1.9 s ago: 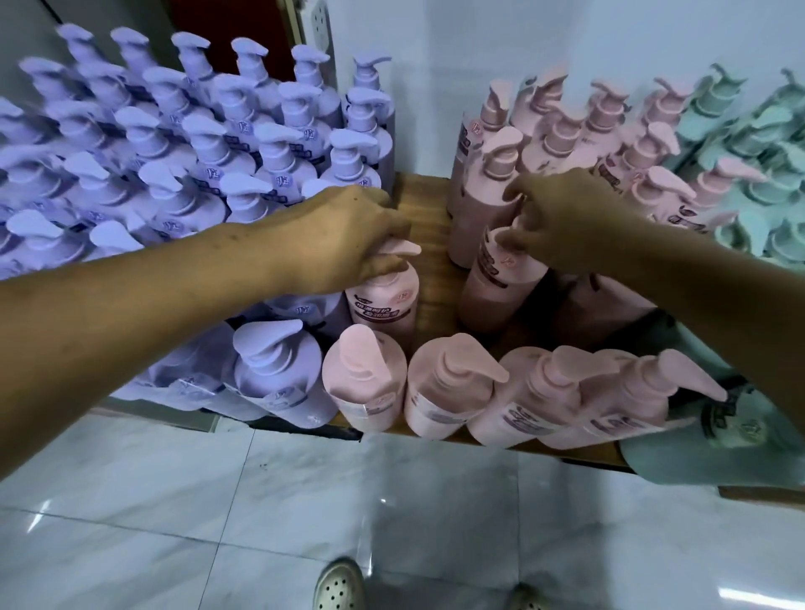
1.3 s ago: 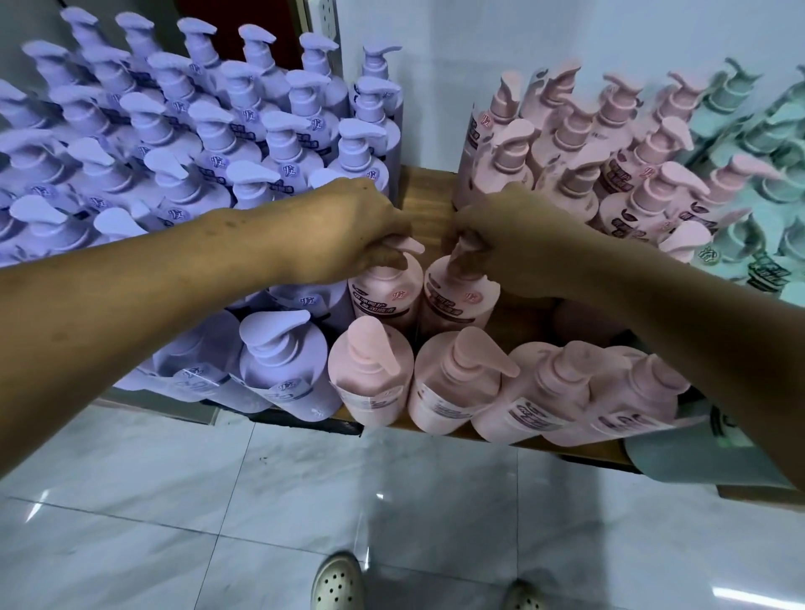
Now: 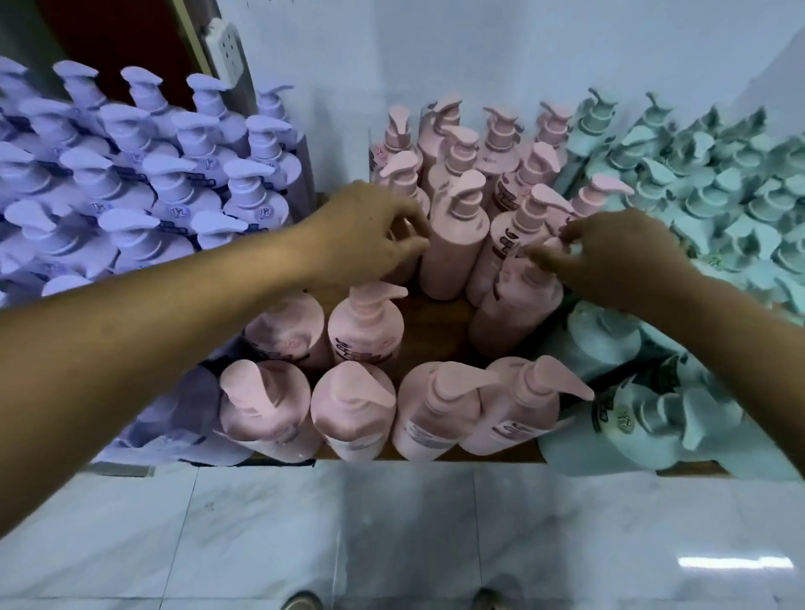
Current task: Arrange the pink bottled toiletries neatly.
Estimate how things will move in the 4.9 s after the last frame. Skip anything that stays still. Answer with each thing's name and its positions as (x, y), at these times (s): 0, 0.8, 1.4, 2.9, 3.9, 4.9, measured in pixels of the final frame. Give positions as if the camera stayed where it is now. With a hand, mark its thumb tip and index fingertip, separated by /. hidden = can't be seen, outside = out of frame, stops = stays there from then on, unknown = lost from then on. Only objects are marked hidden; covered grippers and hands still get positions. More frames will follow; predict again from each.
pink pump bottle: (402, 195) (403, 234) (380, 243) (446, 321) (445, 333) (445, 329)
pink pump bottle: (516, 306) (490, 310) (489, 308) (503, 326) (510, 330) (519, 336)
left hand: (428, 237)/(430, 232) (391, 167)/(410, 167) (396, 190)/(389, 184) (477, 278)/(460, 262) (476, 298)/(465, 281) (457, 195)/(493, 197)
right hand: (525, 242)/(571, 253) (539, 258)/(479, 256) (520, 262)/(475, 249) (520, 269)/(514, 276) (527, 293)/(522, 291) (548, 211)/(553, 174)

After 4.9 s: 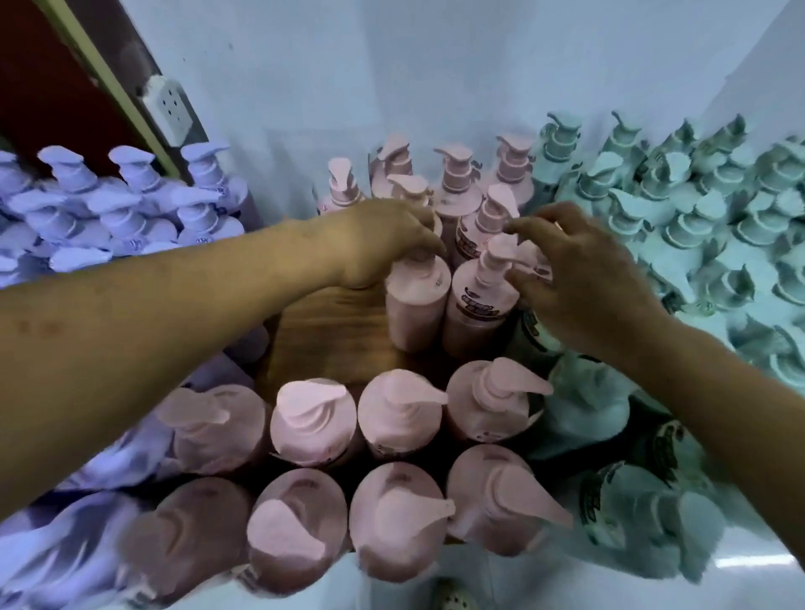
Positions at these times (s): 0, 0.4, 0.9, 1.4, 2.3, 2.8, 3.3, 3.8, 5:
pink pump bottle: (416, 299) (381, 290) (279, 318) (258, 331) (251, 346) (255, 351) stops
pink pump bottle: (479, 303) (473, 285) (359, 312) (306, 331) (311, 341) (324, 342) stops
pink pump bottle: (411, 197) (411, 197) (411, 197) (411, 197) (411, 197) (411, 197) (406, 247) (394, 268) (402, 312)
pink pump bottle: (485, 224) (485, 224) (485, 224) (485, 224) (485, 224) (485, 224) (461, 277) (461, 308) (469, 307)
left hand: (404, 250)/(446, 246) (398, 258)/(370, 242) (298, 262)/(254, 253) (258, 287)/(246, 268) (241, 326)/(236, 303) (361, 208)/(368, 197) (427, 188)/(434, 175) (426, 203)/(406, 193) (413, 272)/(415, 265)
right hand: (503, 264)/(506, 220) (478, 248)/(487, 240) (370, 263)/(370, 247) (302, 290)/(300, 278) (296, 315)/(296, 298) (485, 176)/(514, 153) (481, 220)/(475, 214) (472, 270)/(460, 248) (501, 280)/(474, 254)

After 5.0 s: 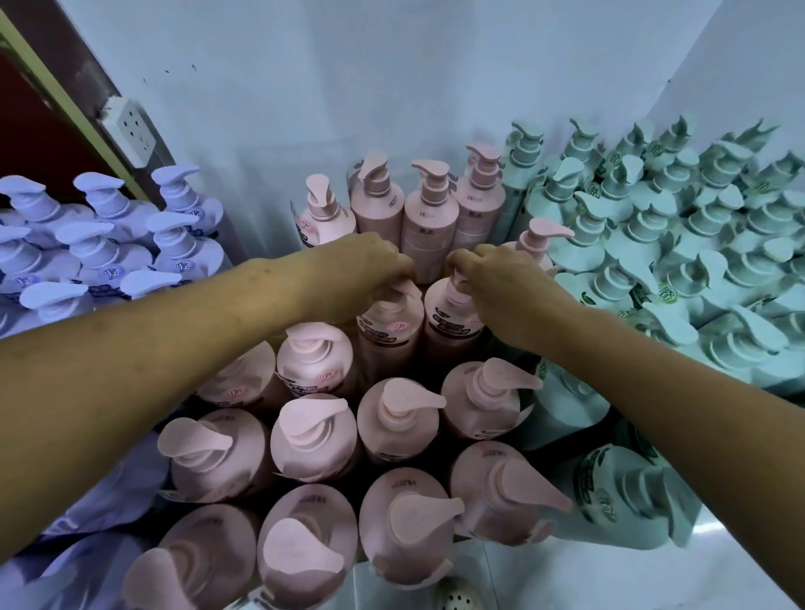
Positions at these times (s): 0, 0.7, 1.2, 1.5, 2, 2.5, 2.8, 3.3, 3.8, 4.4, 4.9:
pink pump bottle: (390, 326) (392, 352) (393, 351) (392, 343) stops
pink pump bottle: (453, 314) (462, 331) stops
pink pump bottle: (327, 221) (327, 221) (327, 221) (327, 221) (305, 231) (276, 246) (245, 286) (230, 305) (249, 305) (254, 319) (254, 319)
pink pump bottle: (377, 205) (377, 205) (377, 205) (377, 205) (370, 223) (346, 234) (331, 270) (309, 295) (311, 292) (326, 301) (324, 296)
pink pump bottle: (532, 248) (532, 248) (532, 248) (532, 248) (532, 248) (532, 248) (532, 248) (532, 248) (532, 248) (505, 266) (413, 278)
left hand: (399, 287)/(399, 280) (415, 314)/(413, 303) (430, 315)/(427, 301) (335, 177)/(325, 154) (312, 195)/(331, 180) (296, 209)/(285, 208) (268, 238)/(263, 235) (252, 274)/(261, 266) (267, 274)/(272, 258) (352, 264)/(345, 261) (337, 264)/(331, 243)
right hand: (482, 288)/(455, 265) (471, 303)/(445, 291) (445, 311)/(437, 286) (418, 211)/(421, 188) (345, 149)/(360, 158) (376, 195)/(343, 170) (358, 225)/(315, 201) (327, 272)/(290, 255) (305, 247)/(298, 231) (513, 235)/(511, 227) (408, 239)/(421, 233)

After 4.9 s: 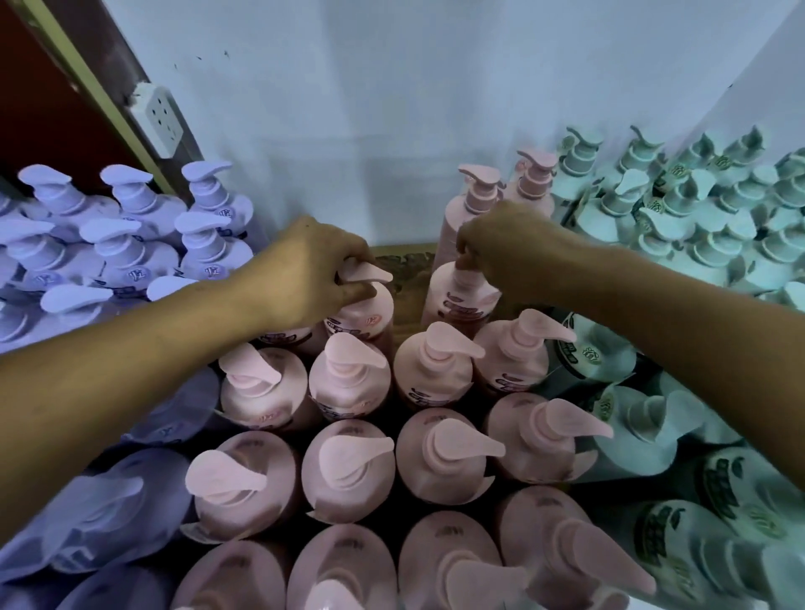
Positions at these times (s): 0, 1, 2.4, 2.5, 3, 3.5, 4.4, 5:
pink pump bottle: (287, 335) (281, 314) stops
pink pump bottle: (459, 297) (426, 295) stops
pink pump bottle: (467, 216) (452, 227) (363, 234) (342, 229) (279, 246) (282, 251) (284, 234) (284, 234)
pink pump bottle: (528, 195) (528, 195) (476, 215) (467, 214) (413, 223) (349, 247) (360, 249) (366, 249)
left hand: (379, 279)/(372, 255) (283, 281)/(289, 261) (365, 201)/(354, 192) (347, 193)/(337, 183) (289, 217)/(269, 211) (294, 219)/(284, 208) (433, 225)/(442, 192) (544, 335)/(535, 326)
right hand: (455, 254)/(467, 247) (459, 188)/(456, 179) (514, 179)/(494, 190) (506, 179)/(490, 194) (431, 172)/(418, 174) (348, 220)/(336, 217) (511, 220)/(507, 229) (544, 433)/(530, 404)

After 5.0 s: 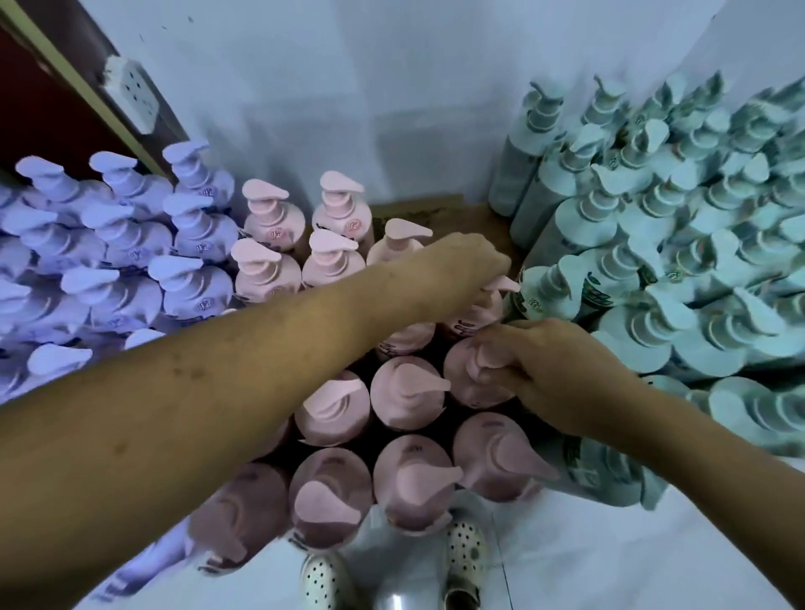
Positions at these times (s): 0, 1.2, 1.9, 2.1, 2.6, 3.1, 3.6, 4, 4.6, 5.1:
pink pump bottle: (479, 372) (444, 126) (333, 167) (324, 171) (322, 176) (324, 171) (332, 166) stops
pink pump bottle: (477, 309) (311, 98) (267, 174) stops
pink pump bottle: (494, 455) (494, 455) (494, 455) (494, 455) (494, 455) (494, 455) (494, 455) (494, 455) (493, 425) (458, 212)
left hand: (494, 288)/(487, 280) (303, 18)/(310, 2) (262, 145)/(271, 137) (262, 143)/(271, 136) (262, 145)/(267, 139) (268, 146)/(271, 134) (272, 151)/(277, 122) (321, 162)/(327, 142) (389, 255)/(394, 246) (358, 236)/(355, 233)
right hand: (486, 369)/(479, 346) (441, 65)/(445, 51) (317, 131)/(326, 122) (305, 140)/(314, 131) (304, 144)/(313, 134) (310, 143)/(318, 131) (314, 128)/(326, 101) (455, 312)/(456, 319) (499, 434)/(490, 399) (458, 161)/(454, 138)

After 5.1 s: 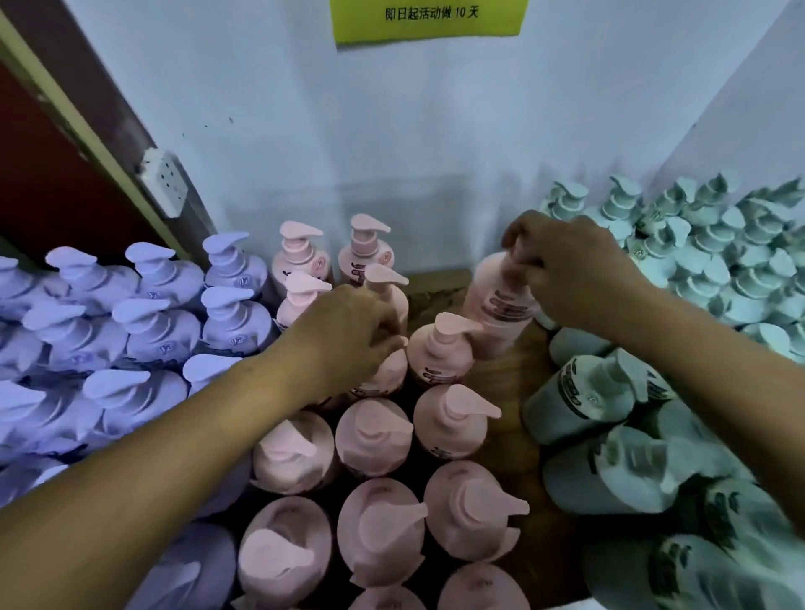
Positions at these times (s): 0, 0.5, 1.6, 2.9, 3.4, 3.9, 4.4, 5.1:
pink pump bottle: (499, 304) (433, 294) (435, 295) (429, 297) (422, 299) (435, 296) stops
left hand: (408, 334)/(402, 329) (405, 336)/(402, 328) (408, 328)/(404, 323) (321, 301)/(300, 295) (333, 308)/(312, 296) (298, 249)/(313, 230) (301, 240)/(306, 227) (298, 242)/(306, 233)
right hand: (511, 263)/(505, 241) (431, 277)/(425, 263) (432, 293)/(434, 270) (419, 297)/(414, 285) (408, 299)/(404, 283) (458, 237)/(434, 240) (376, 247)/(376, 255) (372, 249)/(355, 251)

